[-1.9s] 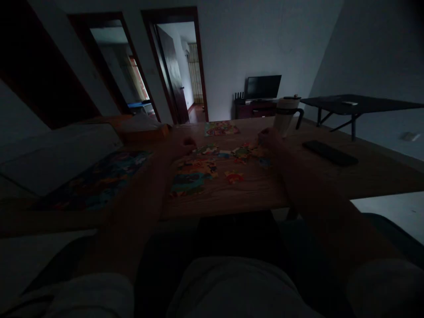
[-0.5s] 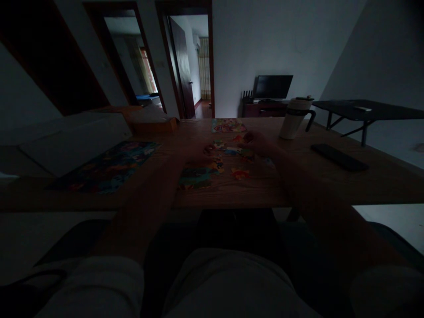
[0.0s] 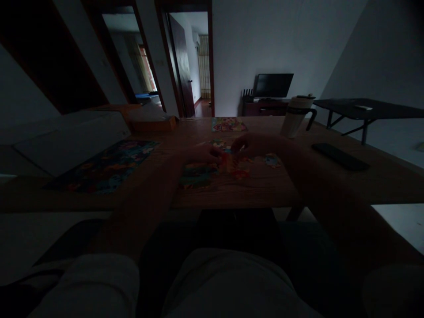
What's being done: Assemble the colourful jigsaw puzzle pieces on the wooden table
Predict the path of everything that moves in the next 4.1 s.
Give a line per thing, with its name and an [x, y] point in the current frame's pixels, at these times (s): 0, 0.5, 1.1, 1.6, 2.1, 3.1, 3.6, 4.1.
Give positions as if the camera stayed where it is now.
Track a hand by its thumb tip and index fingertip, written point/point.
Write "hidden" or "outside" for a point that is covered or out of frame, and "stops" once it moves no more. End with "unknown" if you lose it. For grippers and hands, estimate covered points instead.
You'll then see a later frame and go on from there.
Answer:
orange striped puzzle piece: [240, 175] [240, 175] [240, 175] [241, 185] stops
red and orange puzzle piece: [228, 162] [237, 174] stops
left hand: [222, 164]/[227, 163] [234, 178]/[233, 172] [233, 190]/[236, 175] [236, 194]/[237, 177] [236, 195]/[240, 175] [233, 183]/[232, 170] [231, 176]/[232, 170] [224, 171]/[225, 167]
right hand: [233, 161]/[231, 155] [245, 176]/[235, 169] [247, 180]/[235, 167] [247, 189]/[234, 172] [249, 192]/[237, 171] [247, 190]/[235, 175] [246, 190]/[238, 180] [249, 158]/[245, 153]

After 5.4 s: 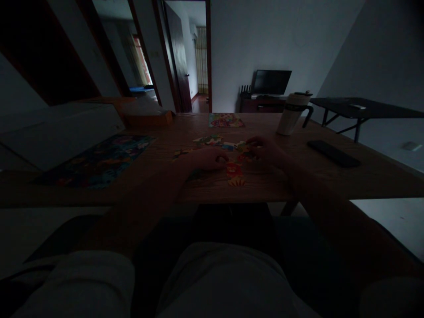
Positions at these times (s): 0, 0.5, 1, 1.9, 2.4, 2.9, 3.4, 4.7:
right hand: [247, 149]/[245, 145] [248, 152]/[245, 151] [246, 156]/[244, 153] [239, 170]/[235, 163] [266, 149]/[268, 145] [261, 152]/[262, 151] [259, 150]/[263, 154] [253, 155]/[251, 155]

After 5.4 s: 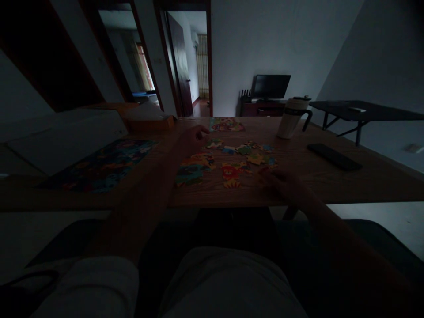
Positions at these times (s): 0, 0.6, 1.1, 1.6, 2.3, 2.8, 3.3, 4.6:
yellow-orange puzzle piece: [262, 179] [251, 178] [233, 159] [220, 167] [219, 169] [222, 168] [223, 168] [222, 165]
left hand: [207, 138]/[208, 135] [213, 145]/[214, 141] [227, 160]/[227, 154] [217, 162]/[226, 159] [216, 168]/[222, 168] [222, 175]/[229, 164] [222, 175]/[227, 166] [208, 166]/[210, 156]
right hand: [262, 173]/[262, 184] [256, 169]/[255, 169] [234, 157]/[240, 156] [236, 165]/[236, 161] [230, 189]/[220, 156] [234, 190]/[223, 159] [239, 190]/[228, 162] [239, 186]/[230, 161]

